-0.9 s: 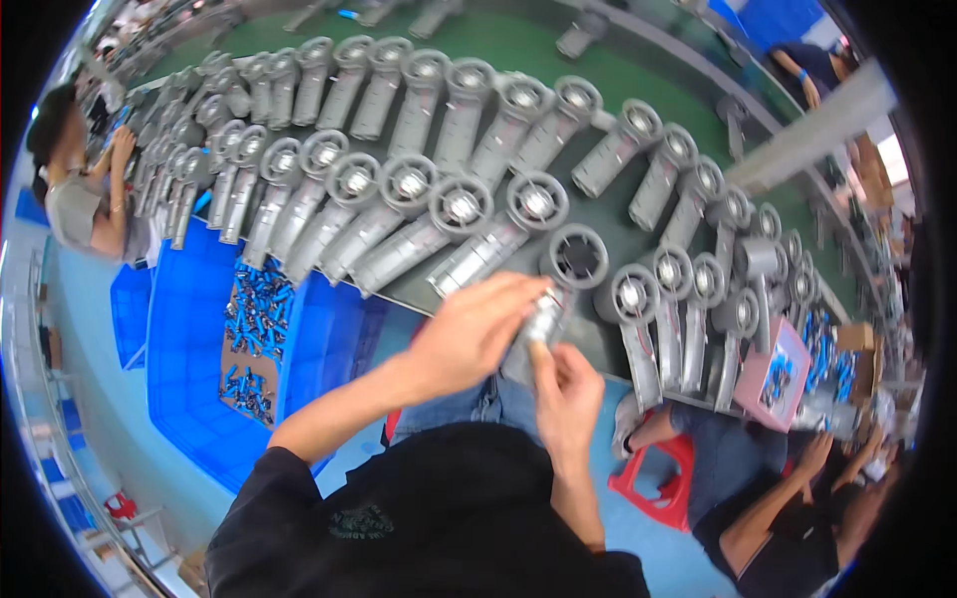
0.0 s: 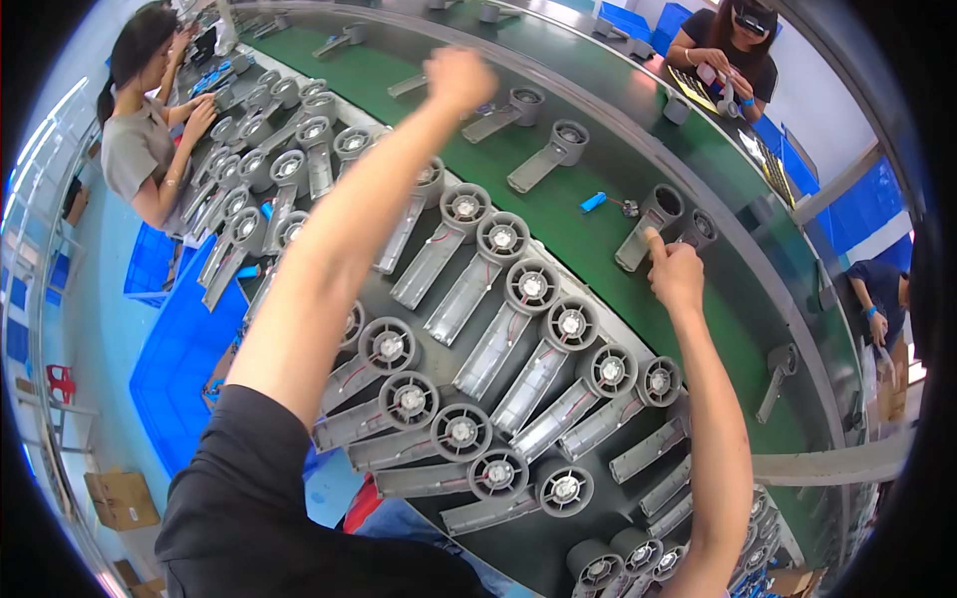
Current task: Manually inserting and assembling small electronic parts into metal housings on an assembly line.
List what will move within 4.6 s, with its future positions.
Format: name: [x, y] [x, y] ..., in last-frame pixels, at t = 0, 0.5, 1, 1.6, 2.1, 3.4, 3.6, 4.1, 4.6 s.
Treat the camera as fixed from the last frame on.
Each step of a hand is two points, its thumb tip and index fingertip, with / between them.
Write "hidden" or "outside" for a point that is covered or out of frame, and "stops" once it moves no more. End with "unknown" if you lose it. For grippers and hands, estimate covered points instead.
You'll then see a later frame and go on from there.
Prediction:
gray fan housing with spoked head: [417, 81] [409, 65] [549, 472] [565, 521] [565, 547] stops
blue battery with circuit board: hidden hidden hidden [723, 593] outside outside [495, 573] [519, 554] [539, 536]
left hand: [484, 76]/[474, 73] [380, 68]/[378, 63] [409, 532]/[446, 506] [500, 569]/[526, 556] [524, 584]/[543, 580] outside [484, 565]/[504, 554] [539, 562]/[536, 554] [521, 541]/[544, 533]
right hand: [648, 237]/[654, 265] [723, 444]/[726, 444] outside outside outside outside [559, 584]/[577, 576] [561, 575]/[568, 560] [543, 541]/[552, 532]

